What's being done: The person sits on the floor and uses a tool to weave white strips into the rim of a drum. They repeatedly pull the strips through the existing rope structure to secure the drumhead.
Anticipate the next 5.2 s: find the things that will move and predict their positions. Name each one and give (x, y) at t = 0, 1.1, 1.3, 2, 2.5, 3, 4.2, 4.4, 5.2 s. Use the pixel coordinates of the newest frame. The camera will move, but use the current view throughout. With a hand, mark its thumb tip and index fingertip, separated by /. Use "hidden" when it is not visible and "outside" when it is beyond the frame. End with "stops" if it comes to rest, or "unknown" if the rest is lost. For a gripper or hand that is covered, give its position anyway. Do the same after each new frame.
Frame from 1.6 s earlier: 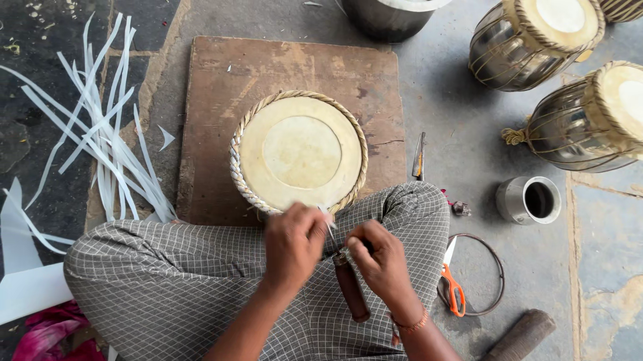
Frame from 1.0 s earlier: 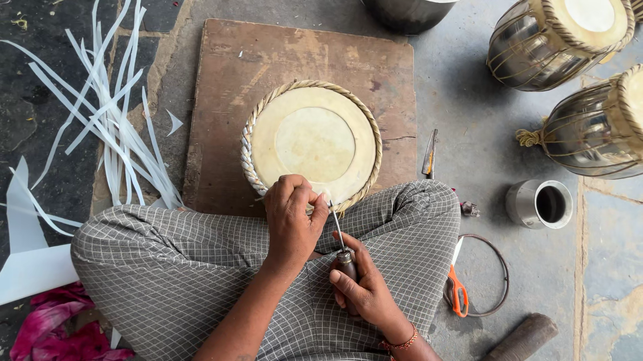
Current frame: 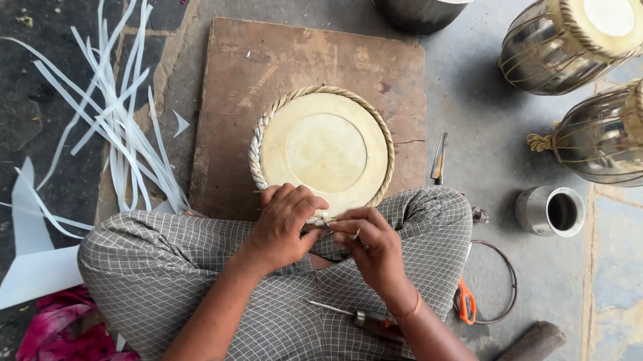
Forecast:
steel drum with braided rim and cream head: (321, 153) (316, 149) (315, 148) (317, 144) (318, 146) (317, 144) (319, 142) (318, 140) (316, 149)
awl with dark wooden handle: (367, 321) (436, 188) (362, 130) (328, 109) (311, 96) (363, 154) (383, 166) (405, 222) (341, 266)
short white plastic strip: (330, 224) (349, 230) stops
left hand: (322, 232)/(327, 205) (330, 227)/(326, 213) (332, 219)/(325, 215) (329, 211)/(327, 213) (331, 213)/(327, 216) (333, 214)/(331, 211) (332, 211)/(329, 213) (332, 212)/(328, 211) (337, 204)/(332, 187)
right hand: (336, 237)/(336, 221) (489, 198)/(485, 170) (410, 120)/(443, 91) (368, 111)/(397, 93) (371, 114)/(353, 102) (434, 182)/(431, 152) (433, 187)/(426, 180) (434, 255)/(409, 222) (337, 281)/(334, 264)

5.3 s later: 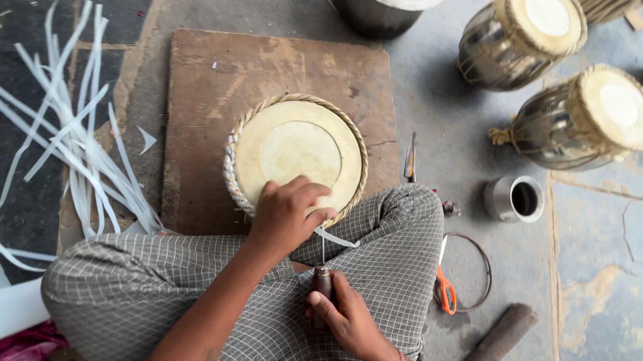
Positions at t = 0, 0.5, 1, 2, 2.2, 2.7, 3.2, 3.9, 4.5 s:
steel drum with braided rim and cream head: (296, 162) (296, 161) (299, 165) (294, 153) (296, 154) (296, 156) (299, 153) (296, 150) (285, 139)
awl with dark wooden handle: (323, 281) (330, 281) (330, 281) (319, 272) (320, 270) (358, 325) (347, 313) (367, 224) (346, 179)
short white plastic strip: (337, 239) (335, 218) (335, 231) (328, 225) (328, 225) (328, 235) (329, 229) (283, 119) (280, 112)
left hand: (327, 208)/(322, 198) (325, 216)/(327, 209) (337, 215)/(333, 212) (309, 203)/(306, 205) (318, 207)/(314, 194) (313, 208)/(313, 202) (319, 227)/(315, 218) (301, 128)/(294, 110) (302, 124)/(292, 104)
right hand: (312, 294)/(315, 282) (336, 216)/(342, 209) (340, 212)/(340, 217) (309, 289)/(317, 246) (309, 289)/(318, 245) (355, 341)/(354, 312) (338, 229)/(335, 235) (374, 249)/(372, 217) (359, 188)/(352, 164)

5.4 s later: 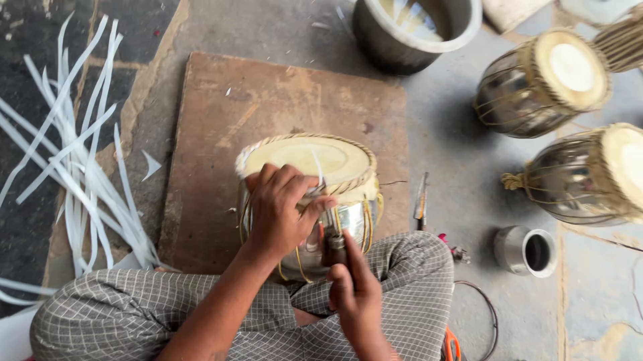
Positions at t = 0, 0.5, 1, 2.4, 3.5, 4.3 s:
steel drum with braided rim and cream head: (309, 203) (309, 205) (310, 206) (312, 205) (318, 215) (315, 206)
awl with dark wooden handle: (337, 246) (332, 268) (334, 284) (336, 275) (367, 276) (337, 257)
short white plastic strip: (318, 170) (329, 201) (340, 231) (325, 216) (331, 254) hidden
left hand: (338, 203)/(318, 185) (340, 223)/(340, 220) (336, 222)/(333, 218) (337, 220)/(324, 220) (337, 240)/(338, 235) (333, 240)/(336, 239)
right hand: (338, 268)/(352, 234) (353, 279)/(350, 254) (354, 249)/(341, 235) (325, 295)/(344, 269) (357, 274)/(362, 274) (339, 262)/(337, 262)

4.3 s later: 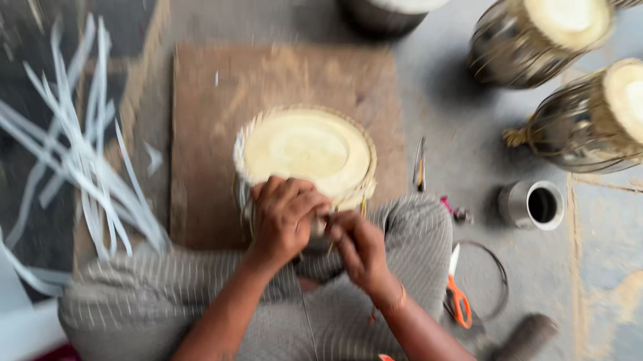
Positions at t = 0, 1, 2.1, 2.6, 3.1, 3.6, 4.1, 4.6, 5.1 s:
steel drum with braided rim and cream head: (305, 175) (310, 163) (301, 156) (305, 160) (312, 170) (309, 170) stops
awl with dark wooden handle: (332, 223) (384, 226) (355, 200) (347, 193) (342, 239) stops
short white plastic strip: hidden (314, 156) (302, 150) (305, 130) (319, 181) (339, 193) (341, 194) (340, 195) (342, 211)
left hand: (326, 207)/(328, 205) (326, 161)/(311, 136) (331, 159)/(301, 139) (327, 161)/(300, 145) (335, 184)/(330, 176) (333, 192)/(341, 184) (335, 196)/(324, 193) (332, 196)/(322, 192) (338, 199)/(337, 176)
right hand: (335, 228)/(333, 228) (377, 246)/(383, 204) (349, 221)/(358, 184) (346, 217)/(355, 178) (328, 253)/(339, 210) (351, 202)/(347, 204) (353, 195)/(352, 190) (350, 195)/(348, 188) (333, 235)/(351, 218)

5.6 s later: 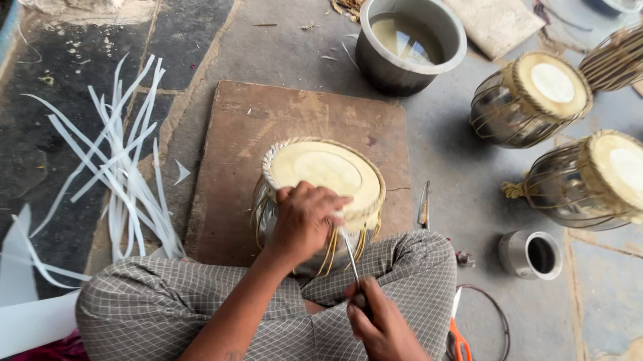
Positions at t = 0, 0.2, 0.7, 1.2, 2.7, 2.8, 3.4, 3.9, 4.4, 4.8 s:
steel drum with braided rim and cream head: (320, 201) (321, 197) (321, 198) (320, 207) (324, 185) (326, 186) (342, 202) stops
awl with dark wooden handle: (360, 296) (375, 294) (369, 246) (397, 280) (328, 181) (337, 184) (344, 200) (359, 202) (366, 209) (374, 215)
short white plastic strip: (343, 236) (347, 245) (343, 239) (346, 278) stops
left hand: (343, 224)/(352, 204) (344, 232)/(349, 217) (341, 229)/(342, 227) (345, 240)/(339, 229) (316, 221)/(321, 212) (316, 222)/(320, 213) (298, 218)/(295, 214) (154, 202)/(146, 205) (104, 171)/(101, 170) (152, 210)/(150, 209)
right hand: (349, 308)/(347, 298) (365, 304)/(364, 292) (347, 244)/(358, 238) (390, 296)/(382, 286) (336, 170)/(350, 153) (331, 178)/(338, 157) (351, 170)/(359, 146) (363, 168)/(371, 154) (370, 171)/(379, 161) (376, 178)/(386, 158)

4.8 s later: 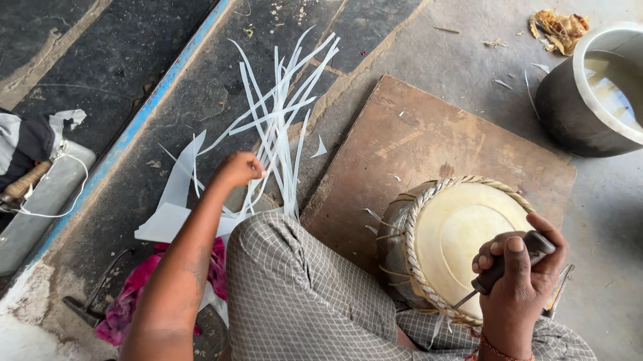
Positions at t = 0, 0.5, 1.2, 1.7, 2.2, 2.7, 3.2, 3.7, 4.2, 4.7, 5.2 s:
steel drum with braided rim and cream head: (462, 249) (462, 249) (462, 249) (462, 249) (462, 249) (462, 249) (462, 249) (462, 249) (462, 249) (439, 250) (473, 253)
awl with dark wooden handle: (494, 274) (490, 263) (474, 272) (474, 272) (474, 272) (474, 272) (474, 272) (474, 272) (461, 274) (491, 276) outside
long white plastic strip: (253, 107) (250, 102) (240, 120) outside outside (406, 345) (407, 353) (411, 337) (406, 349) (433, 350) (471, 351)
left hand: (260, 167)/(258, 166) (240, 112)/(236, 108) (237, 137)/(236, 136) (377, 239)/(367, 240) outside (392, 354)/(402, 346) (401, 294)/(401, 289) (406, 297)/(405, 292) (404, 298)/(392, 291) (397, 321)/(419, 310) (414, 315)/(411, 289)
right hand: (515, 238)/(533, 221) (514, 230)/(527, 220) (492, 250)/(528, 227) (342, 330)/(347, 322) outside outside/(441, 358) (424, 293)/(431, 292) (431, 288)/(439, 282) (480, 225)/(475, 213) (510, 244)/(487, 205) outside

